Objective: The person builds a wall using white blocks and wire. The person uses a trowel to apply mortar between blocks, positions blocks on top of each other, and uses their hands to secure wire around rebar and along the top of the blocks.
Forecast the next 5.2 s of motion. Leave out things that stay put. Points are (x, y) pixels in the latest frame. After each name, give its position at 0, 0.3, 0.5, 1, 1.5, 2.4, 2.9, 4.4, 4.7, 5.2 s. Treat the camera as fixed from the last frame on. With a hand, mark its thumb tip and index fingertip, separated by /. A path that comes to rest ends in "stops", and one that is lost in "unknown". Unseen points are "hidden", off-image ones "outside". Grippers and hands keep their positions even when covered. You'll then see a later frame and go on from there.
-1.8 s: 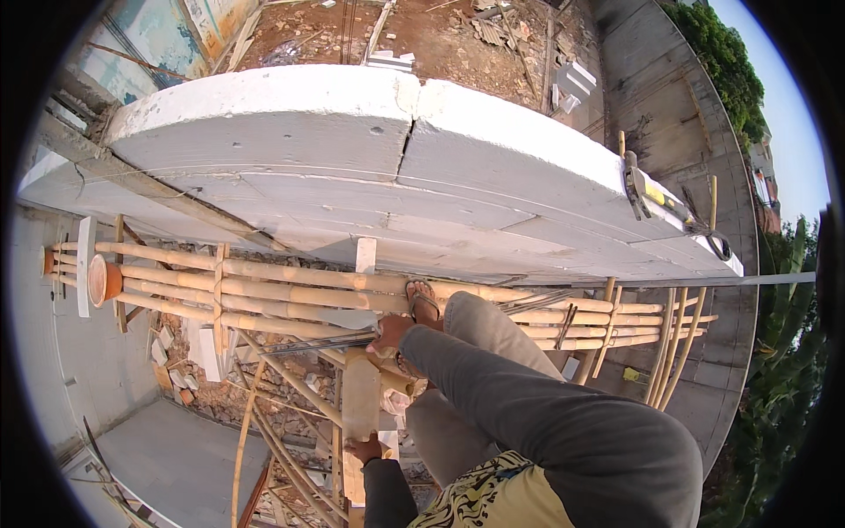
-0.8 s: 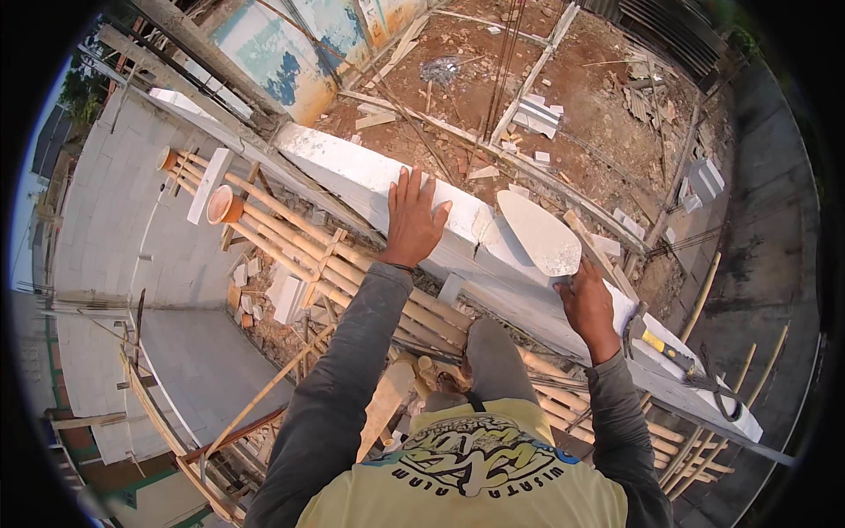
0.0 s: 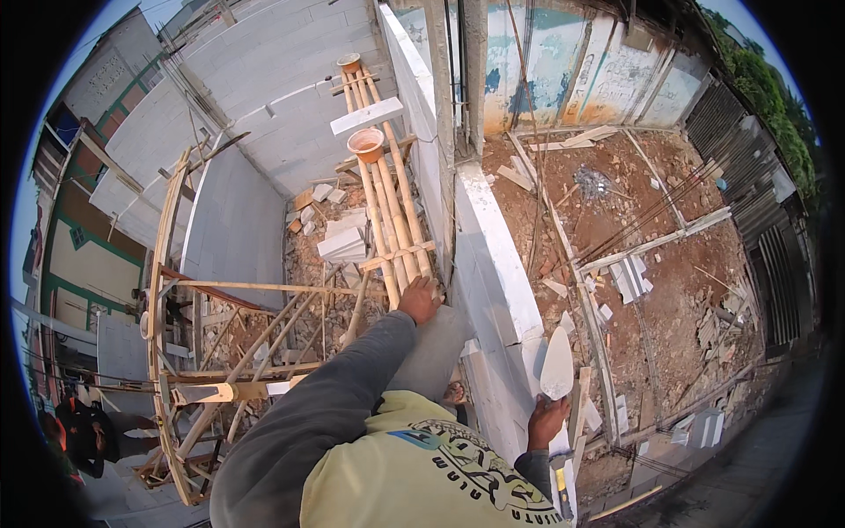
steel trowel with wooden handle: (556, 367) (560, 366) (553, 366) (564, 376) (566, 395) (577, 393) (573, 391) (555, 367) (566, 356) (490, 301)
left hand: (441, 298)/(433, 280) (354, 370)/(347, 377) (351, 399)/(355, 395) (409, 241)/(413, 245) (457, 106)/(431, 85) (416, 104)/(428, 109) (413, 101)/(417, 107) (479, 296)/(499, 282) (473, 326)/(479, 315) (512, 337)/(510, 339)
right hand: (542, 400)/(557, 390) (546, 400)/(561, 391) (536, 398)/(553, 390) (545, 407)/(562, 397) (532, 410)/(551, 411) (543, 404)/(556, 409) (539, 399)/(552, 403) (526, 397)/(537, 394) (533, 386)/(539, 388) (479, 346)/(492, 329)

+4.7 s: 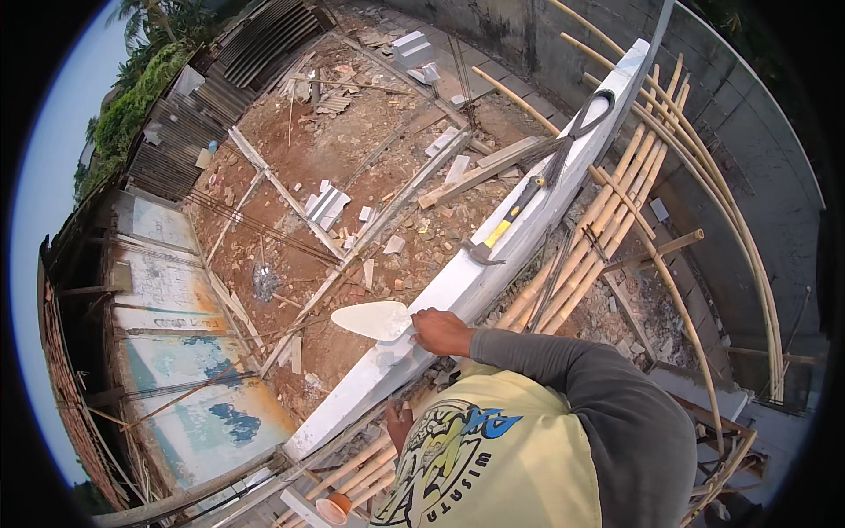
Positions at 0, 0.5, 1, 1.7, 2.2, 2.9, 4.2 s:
steel trowel with wooden handle: (376, 321) (368, 416) (394, 514) (449, 500) (479, 489) (473, 499) (471, 512)
left hand: (404, 405)/(394, 399) (382, 392)/(390, 381) (388, 494)/(393, 488) (448, 467)/(462, 467) (482, 473)/(497, 471) (470, 483)/(479, 478) (458, 498)/(475, 490)
right hand: (420, 337)/(421, 325) (408, 412)/(389, 404) (377, 388)/(369, 379) (346, 392)/(320, 378) (346, 407)/(312, 403) (318, 451)/(305, 445) (281, 487)/(272, 478)

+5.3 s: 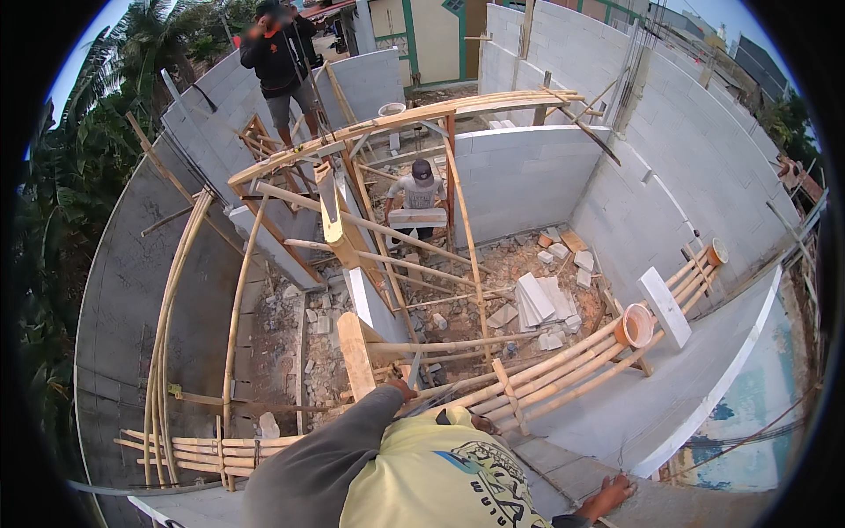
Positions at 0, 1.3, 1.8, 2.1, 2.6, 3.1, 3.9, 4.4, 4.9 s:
steel trowel with wooden handle: (413, 372) (447, 363) (399, 376) (439, 357) (451, 362) (490, 358) (537, 342) (585, 353) (623, 342)
left hand: (419, 396)/(404, 400) (450, 390)/(438, 389) (406, 399)/(396, 404) (444, 382)/(433, 386) (449, 386)/(437, 385) (486, 382)/(471, 383) (527, 365)/(512, 359) (571, 369)/(560, 361) (618, 353)/(606, 346)
right hand: (625, 477)/(633, 480) (630, 458)/(640, 460) (609, 454)/(623, 451) (615, 456)/(624, 452) (624, 489)/(628, 490) (534, 491)/(531, 489) (539, 518)/outside (561, 492)/(563, 492) (666, 457)/(668, 465)

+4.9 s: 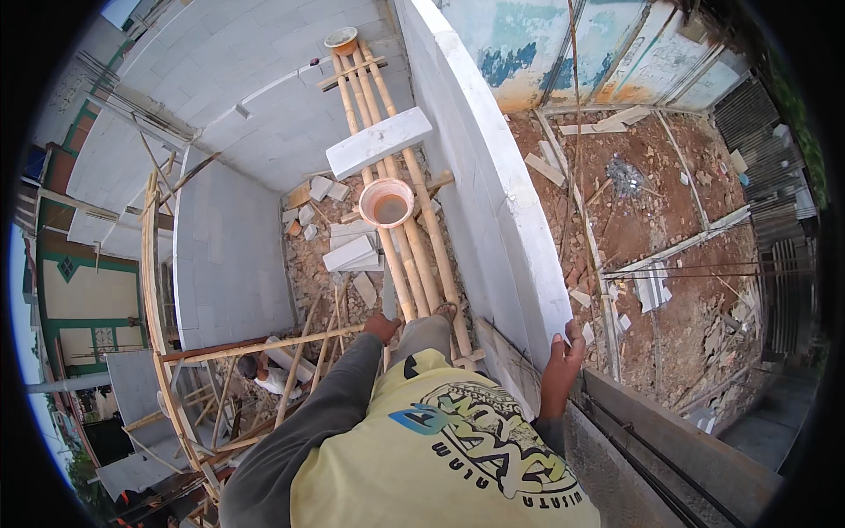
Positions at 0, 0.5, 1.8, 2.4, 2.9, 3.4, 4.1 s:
steel trowel with wooden handle: (389, 298) (361, 271) (383, 207) (393, 211) (375, 191) (324, 145) (315, 88)
orange plastic bucket: (387, 205) (387, 205) (387, 205) (389, 207) (366, 176) (315, 132) (301, 86)
left hand: (400, 318)/(388, 334) (372, 299)/(361, 308) (388, 216)/(379, 214) (366, 203)/(359, 202) (362, 180)/(362, 188) (309, 124)/(311, 131) (276, 83)/(284, 86)
right hand: (559, 337)/(574, 323) (560, 325)/(579, 315) (529, 172)/(551, 180) (522, 167)/(542, 172) (525, 177)/(553, 190) (501, 106)/(525, 110) (475, 80)/(497, 76)

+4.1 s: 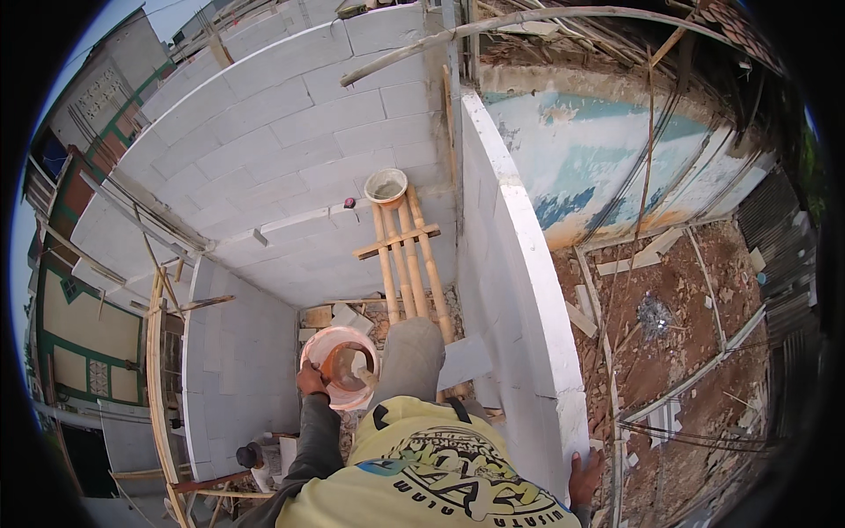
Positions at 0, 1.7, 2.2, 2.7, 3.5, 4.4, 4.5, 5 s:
steel trowel with wooden handle: (359, 366) (408, 230) (405, 223) stops
orange plastic bucket: (341, 367) (399, 220) (396, 212) stops
left hand: (304, 359)/(317, 365) (387, 224)/(385, 223) (406, 239)/(402, 241) (397, 277)/(394, 290) (373, 326)/(375, 324) (487, 118)/(483, 107) (485, 108)/(477, 97) (478, 99)/(461, 89)
right hand: (576, 457)/(599, 445) (533, 268)/(570, 274) (529, 272)/(561, 267) (524, 280)/(558, 270) (521, 266)/(555, 258) (522, 282)/(556, 268) (521, 281)/(555, 268) (519, 269)/(556, 268)

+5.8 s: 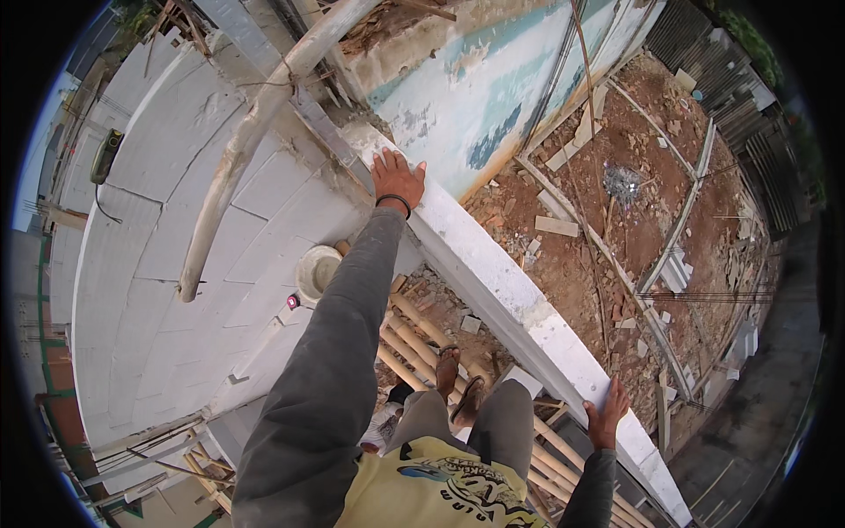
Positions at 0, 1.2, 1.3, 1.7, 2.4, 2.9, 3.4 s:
left hand: (424, 170)/(402, 154) (417, 335)/(409, 333) (412, 300)/(406, 297) (442, 233)/(432, 206) (358, 139)/(355, 136) (335, 134)/(342, 140) (304, 127)/(303, 119)
right hand: (587, 407)/(618, 377) (580, 397)/(615, 371) (582, 397)/(616, 372) (589, 404)/(617, 381) (599, 393)/(626, 376) (430, 144)/(429, 141) (346, 128)/(350, 129)

